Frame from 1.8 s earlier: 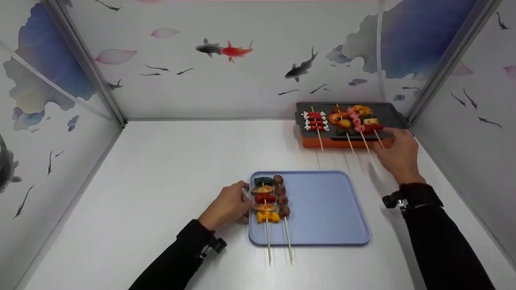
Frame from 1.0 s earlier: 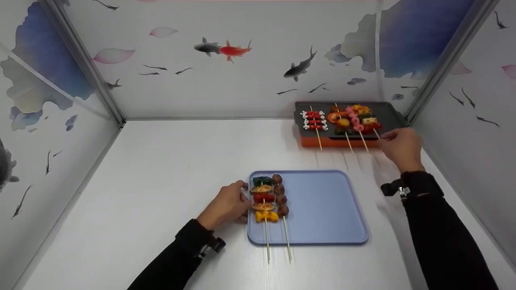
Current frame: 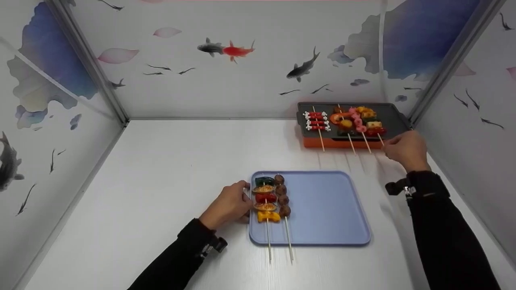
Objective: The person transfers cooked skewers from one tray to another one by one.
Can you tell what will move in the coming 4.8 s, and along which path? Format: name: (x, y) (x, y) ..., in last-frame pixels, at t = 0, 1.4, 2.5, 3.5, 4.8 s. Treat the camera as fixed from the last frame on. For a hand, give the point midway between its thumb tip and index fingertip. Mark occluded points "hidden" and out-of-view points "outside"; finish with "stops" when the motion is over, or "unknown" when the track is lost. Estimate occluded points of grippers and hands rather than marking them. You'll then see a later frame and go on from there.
skewer with yellow, green, white and red pieces: (373, 124) (378, 123) (368, 119) (348, 129) (327, 149)
right hand: (387, 150) (383, 150) (372, 149) (356, 162) (340, 183)

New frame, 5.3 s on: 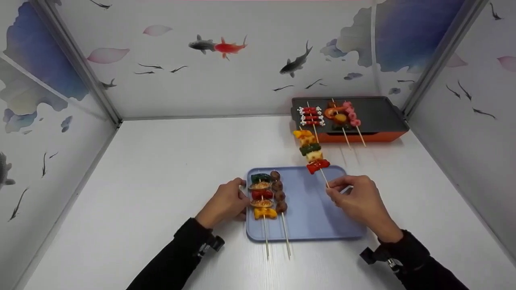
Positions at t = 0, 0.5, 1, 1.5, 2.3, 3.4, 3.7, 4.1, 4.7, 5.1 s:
skewer with yellow, green, white and red pieces: (314, 155) (307, 171) (299, 184) (297, 193) (294, 197) stops
right hand: (330, 191) (325, 205) (318, 218) (316, 227) (305, 236) (309, 228) (312, 223) (320, 208) (342, 176) (349, 160)

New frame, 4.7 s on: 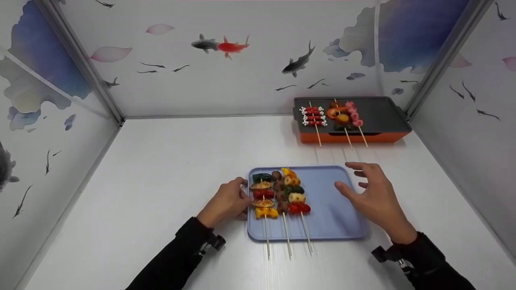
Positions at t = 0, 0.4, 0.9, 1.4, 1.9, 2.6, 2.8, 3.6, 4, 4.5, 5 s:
right hand: (343, 176) (351, 161) (355, 148) (360, 136) (359, 132) (364, 134) (364, 135) (361, 140) stops

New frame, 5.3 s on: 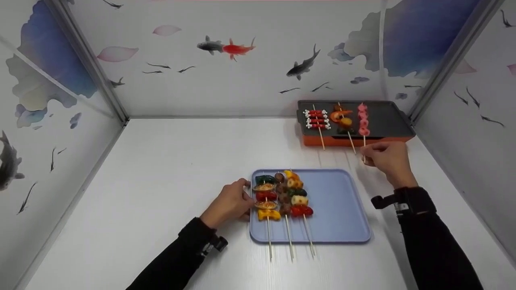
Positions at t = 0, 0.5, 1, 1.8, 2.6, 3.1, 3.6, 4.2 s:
pink ball skewer: (364, 126) (364, 127) (359, 134) (350, 141) (339, 151) (334, 162) (328, 171) (321, 187)
right hand: (365, 150) (364, 154) (361, 164) (354, 173) (345, 187) (342, 200) (339, 210) (335, 226)

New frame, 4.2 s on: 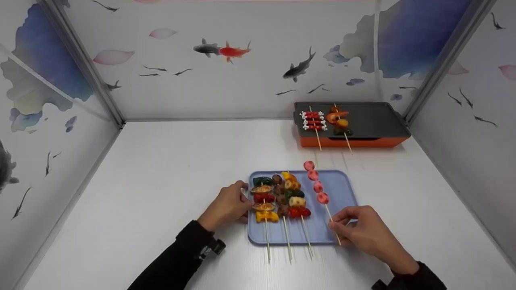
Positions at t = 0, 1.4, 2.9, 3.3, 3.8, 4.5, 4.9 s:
pink ball skewer: (318, 188) (311, 200) stops
right hand: (333, 227) (326, 237) (333, 224) (340, 208) (341, 187) (339, 165) (337, 155)

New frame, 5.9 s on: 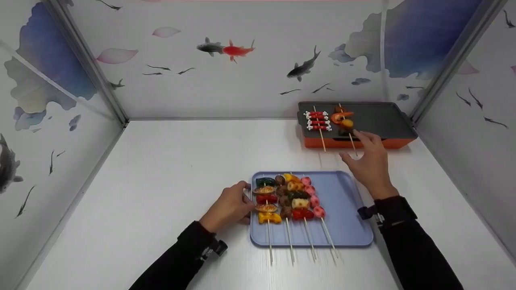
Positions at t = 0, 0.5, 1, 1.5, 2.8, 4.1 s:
right hand: (350, 144) (353, 139) (352, 140) (353, 143) (353, 147) (353, 154)

